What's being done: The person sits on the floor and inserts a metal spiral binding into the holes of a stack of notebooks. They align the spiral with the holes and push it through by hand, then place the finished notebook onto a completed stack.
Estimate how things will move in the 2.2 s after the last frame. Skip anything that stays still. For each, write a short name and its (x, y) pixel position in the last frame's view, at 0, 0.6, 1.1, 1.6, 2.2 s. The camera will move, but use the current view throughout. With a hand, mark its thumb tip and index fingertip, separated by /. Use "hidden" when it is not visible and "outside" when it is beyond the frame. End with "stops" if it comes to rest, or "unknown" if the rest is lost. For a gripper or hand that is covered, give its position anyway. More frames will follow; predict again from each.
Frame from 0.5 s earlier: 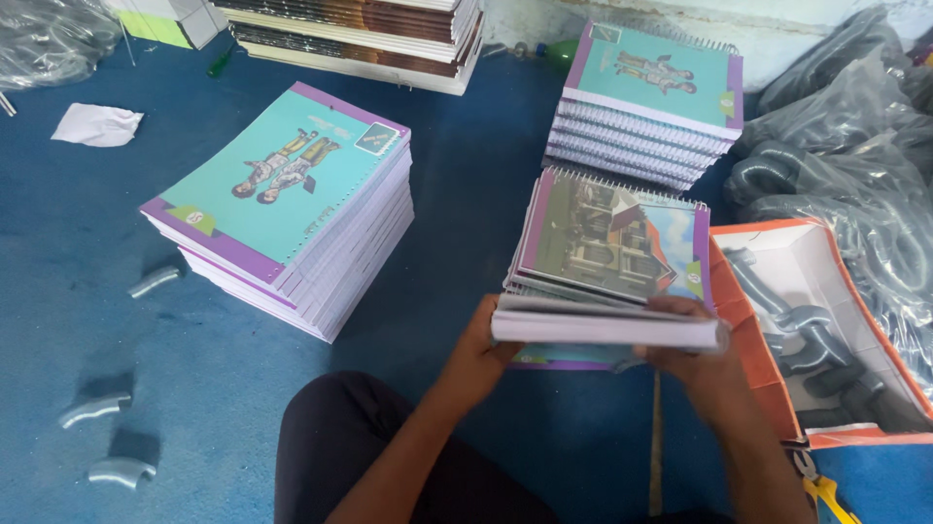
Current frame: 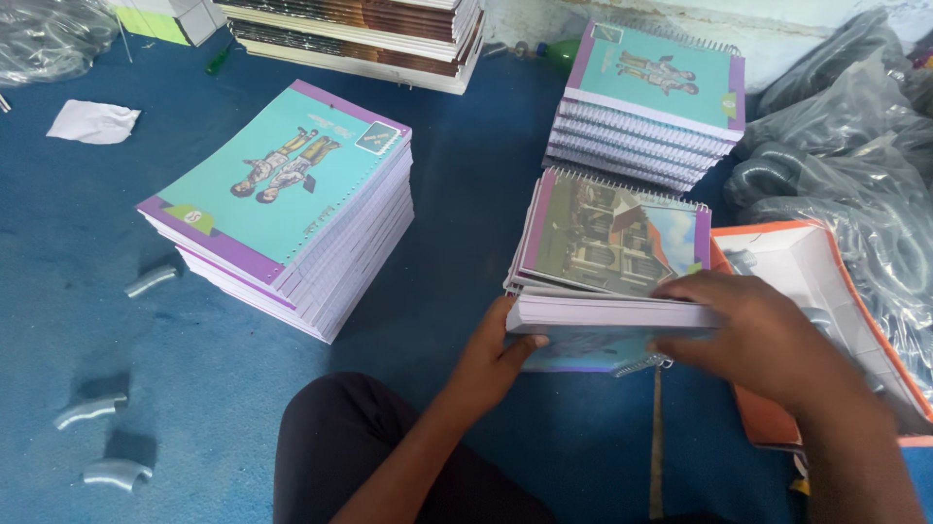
left hand: (542, 338)/(537, 303) (504, 340)/(455, 267) (504, 315)/(506, 294) (507, 325)/(510, 304) (502, 334)/(501, 315)
right hand: (657, 351)/(660, 300) (665, 332)/(663, 312) (675, 359)/(688, 327) (663, 364)/(670, 335) (676, 380)/(678, 359)

